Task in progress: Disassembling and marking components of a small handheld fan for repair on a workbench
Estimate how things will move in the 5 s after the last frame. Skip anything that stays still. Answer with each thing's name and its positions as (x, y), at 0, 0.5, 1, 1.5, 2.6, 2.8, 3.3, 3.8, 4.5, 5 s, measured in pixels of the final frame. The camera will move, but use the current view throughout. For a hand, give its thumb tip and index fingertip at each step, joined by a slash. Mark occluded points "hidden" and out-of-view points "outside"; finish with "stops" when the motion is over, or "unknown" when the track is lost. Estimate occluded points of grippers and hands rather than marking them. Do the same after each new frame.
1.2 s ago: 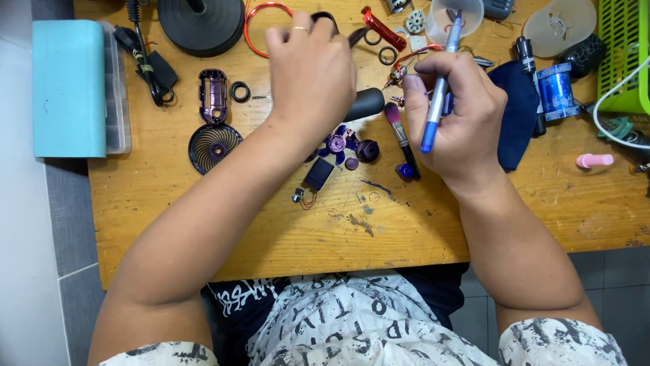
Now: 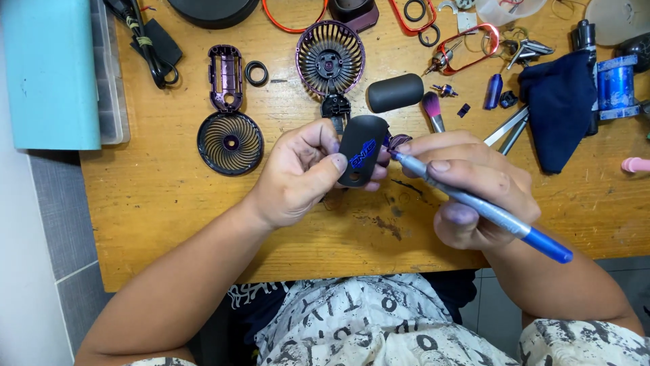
blue and silver marker pen: (477, 205) (464, 192) (460, 192) (490, 99) (523, 90) (502, 81) (460, 126) (484, 173) (446, 208) (489, 125)
black fan handle cover with blue markings: (361, 150) (360, 145) (364, 144) (354, 140) (370, 131) (371, 129) (365, 128) stops
blue marker cap: (494, 91) (494, 91) (494, 91) (494, 91) (494, 91) (493, 78) (402, 139) (364, 136) (371, 186) (490, 56)
left hand: (344, 161)/(332, 159) (341, 148)/(336, 152) (346, 154)/(362, 125) (334, 119)/(353, 129) (334, 142)/(350, 121) (339, 143)/(352, 124) (378, 176)/(381, 132) (352, 139)/(356, 125) (359, 174)/(369, 174) (326, 143)/(335, 109)
right hand: (455, 206)/(435, 166) (427, 189)/(430, 169) (426, 185)/(421, 158) (466, 85)/(455, 80) (518, 107)/(520, 86) (511, 108)/(498, 85) (415, 154)/(441, 146) (517, 181)/(436, 146) (425, 198)/(374, 174) (488, 119)/(464, 99)

